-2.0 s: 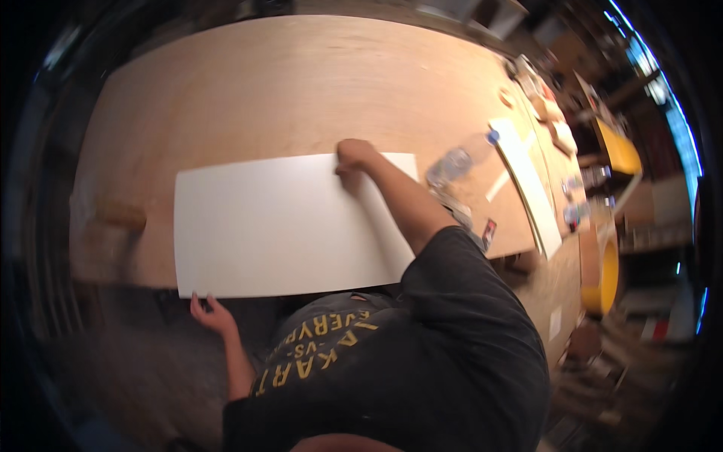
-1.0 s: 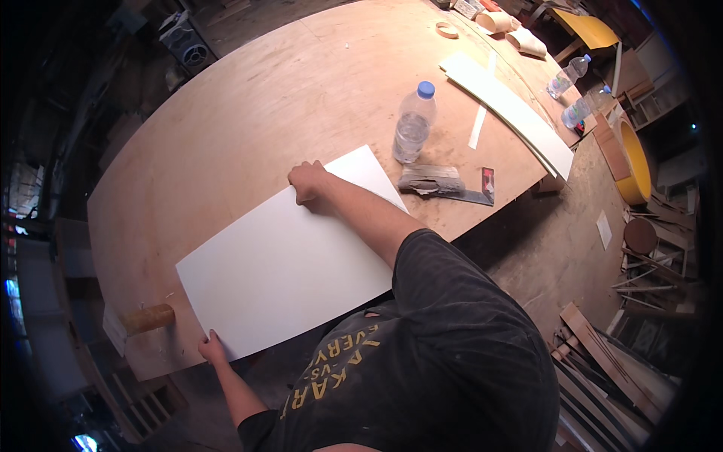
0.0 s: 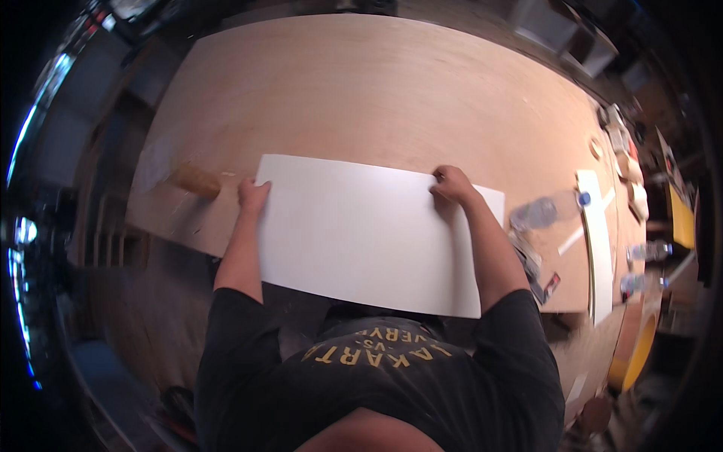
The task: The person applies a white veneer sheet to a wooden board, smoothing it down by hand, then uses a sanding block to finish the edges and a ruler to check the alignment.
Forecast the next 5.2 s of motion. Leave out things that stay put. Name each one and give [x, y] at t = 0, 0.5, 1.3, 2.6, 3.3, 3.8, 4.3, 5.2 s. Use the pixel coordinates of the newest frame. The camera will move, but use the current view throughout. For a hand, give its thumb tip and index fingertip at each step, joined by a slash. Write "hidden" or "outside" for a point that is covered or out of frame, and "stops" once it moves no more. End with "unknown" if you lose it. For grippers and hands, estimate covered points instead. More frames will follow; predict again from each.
white veneer sheet: [375, 235] [383, 228] [371, 224] [362, 231] [383, 236] [404, 235] [427, 241] [422, 228]
left hand: [273, 181]/[265, 180] [263, 176]/[254, 175] [237, 233]/[222, 227] [273, 167]/[269, 164] [289, 232]/[288, 213] [374, 299]/[396, 291] [463, 310]/[485, 305] [472, 308]/[474, 306]
right hand: [435, 192]/[438, 178] [428, 183]/[424, 177] [426, 176]/[422, 171] [444, 186]/[447, 181] [434, 209]/[445, 197] [478, 319]/[482, 315] [472, 313]/[474, 306] [473, 314]/[474, 308]

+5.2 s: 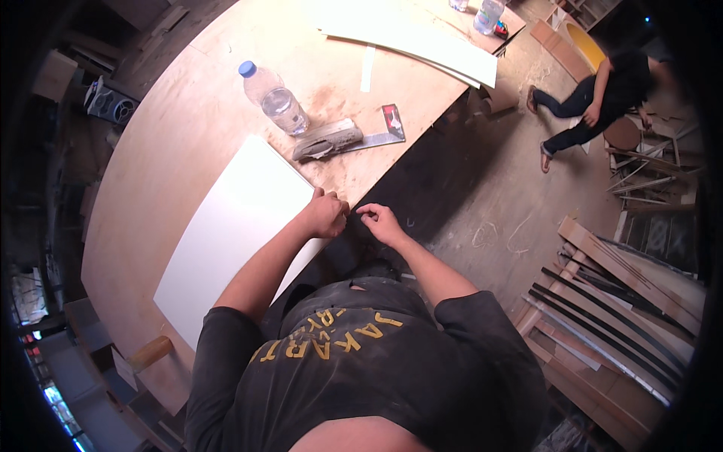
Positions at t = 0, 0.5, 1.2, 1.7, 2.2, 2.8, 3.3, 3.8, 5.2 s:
white veneer sheet: [235, 232] [237, 258] [240, 255] [237, 261] [232, 256] [239, 239] [246, 238] [242, 238] [244, 246]
left hand: [338, 223]/[343, 217] [239, 221]/[218, 206] [171, 291]/[170, 297] [176, 292]/[164, 298] [272, 276]/[244, 258] [215, 221]/[189, 219] [213, 230]/[189, 224] [214, 230]/[189, 224] unknown
right hand: [363, 217]/[359, 212] [344, 201]/[357, 183] [355, 188]/[367, 180] [321, 215]/[339, 183] [272, 254]/[267, 231] [269, 256]/[264, 233] [239, 179]/[250, 148] [274, 144]/[271, 139] [275, 142]/[280, 144]

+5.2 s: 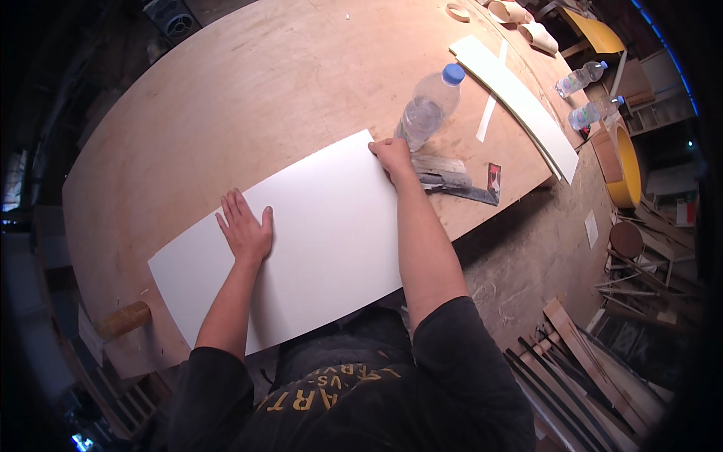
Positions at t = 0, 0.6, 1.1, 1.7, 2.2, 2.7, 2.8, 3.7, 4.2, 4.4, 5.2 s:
white veneer sheet: [288, 244] [293, 239] [294, 244] [281, 254] [266, 263] [263, 265] [263, 264] [291, 240] [301, 245] [286, 256] [268, 262]
right hand: [370, 145]/[373, 149] [383, 141]/[388, 146] [337, 176]/[365, 145] [364, 256]/[379, 223] [361, 232]/[359, 202] [365, 231]/[362, 202] [365, 232]/[363, 203] [356, 249]/[365, 258] [383, 235]/[378, 251] [355, 237]/[356, 249] [355, 238]/[368, 245]

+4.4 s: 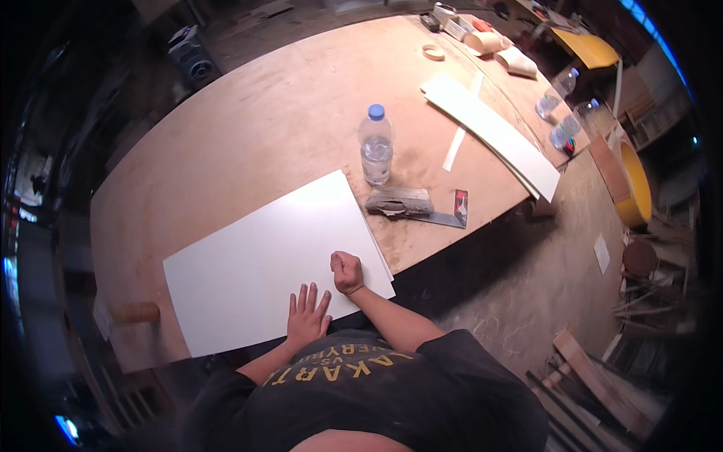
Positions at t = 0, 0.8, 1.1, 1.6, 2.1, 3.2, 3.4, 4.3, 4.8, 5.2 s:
white veneer sheet: [280, 262] [268, 268] [261, 268] [267, 271] [269, 271] [273, 268] [276, 263] [283, 259] [278, 265] [278, 267]
sanding block: [399, 202] [399, 202] [399, 202] [399, 202] [399, 202] [399, 202] [399, 202] [427, 212] [372, 256] [361, 285]
left hand: [331, 317]/[329, 291] [203, 297]/[190, 305] [198, 304]/[197, 312] [200, 309]/[196, 314] [195, 310]/[194, 318] [199, 308]/[183, 310] [238, 296]/[215, 293] [318, 303]/[296, 284] [284, 250]/[259, 236] [288, 251]/[265, 234]
right hand: [337, 254]/[339, 265] [339, 256]/[350, 264] [339, 256]/[349, 263] [218, 301]/[208, 280] [325, 211]/[333, 183] [364, 257]/[380, 233] [370, 260]/[381, 234] [419, 218]/[424, 203] [380, 277]/[384, 245] [374, 293]/[358, 275]

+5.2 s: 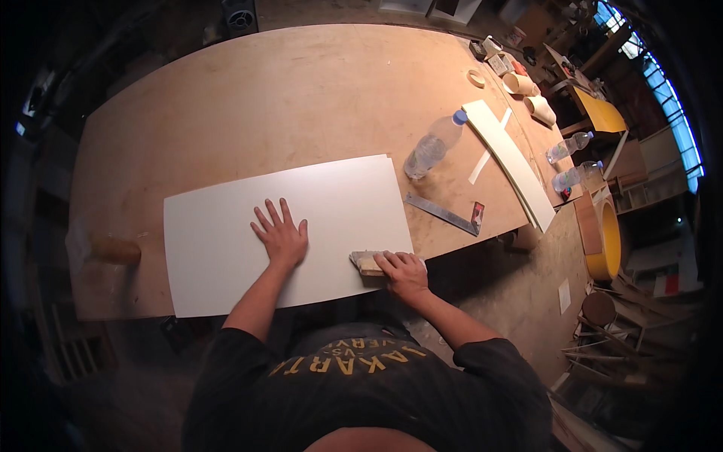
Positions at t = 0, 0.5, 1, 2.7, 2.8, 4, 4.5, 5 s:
white veneer sheet: [289, 237] [291, 235] [290, 239] [279, 241] [280, 241] [274, 242] [264, 234] [246, 236]
sanding block: [380, 264] [371, 181] [361, 159] [357, 273] [359, 284] [305, 157] [322, 257] [283, 258]
left hand: [303, 222]/[280, 200] [301, 228]/[282, 203] [301, 225]/[285, 201] [298, 218]/[284, 198] [299, 218]/[284, 199] [190, 253]/[167, 266] [198, 243]/[171, 249] [199, 246]/[174, 249]
right hand: [390, 274]/[380, 254] [384, 191]/[372, 173] [376, 167]/[363, 154] [367, 279]/[359, 265] [368, 292]/[361, 278] [306, 165]/[301, 154] [328, 270]/[316, 254] [286, 263]/[282, 251]

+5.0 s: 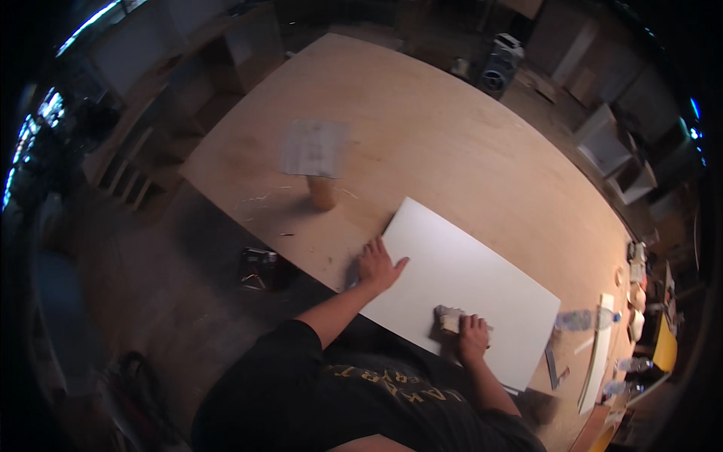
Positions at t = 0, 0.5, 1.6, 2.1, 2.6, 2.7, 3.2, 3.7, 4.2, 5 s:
white veneer sheet: [458, 289] [456, 289] [461, 297] [470, 297] [464, 296] [466, 296] [450, 289] [456, 290] [456, 299] [430, 292]
sanding block: [460, 323] [495, 238] [456, 261] [464, 241] [408, 336] [412, 317] [435, 229] [437, 232] [385, 335] [414, 208]
left hand: [408, 258]/[379, 236] [409, 262]/[381, 238] [406, 261]/[382, 239] [407, 257]/[385, 237] [384, 266]/[368, 254] [380, 270]/[368, 263] [377, 275]/[370, 268] [376, 270]/[370, 271] [368, 283]/[365, 273] [361, 302]/[353, 303]
right hand: [463, 329]/[467, 319] [495, 246]/[499, 235] [456, 267]/[458, 260] [463, 244]/[463, 237] [412, 344]/[414, 331] [413, 329]/[416, 315] [435, 232]/[438, 226] [433, 231]/[435, 224] [393, 341]/[389, 324] [418, 214]/[415, 203]

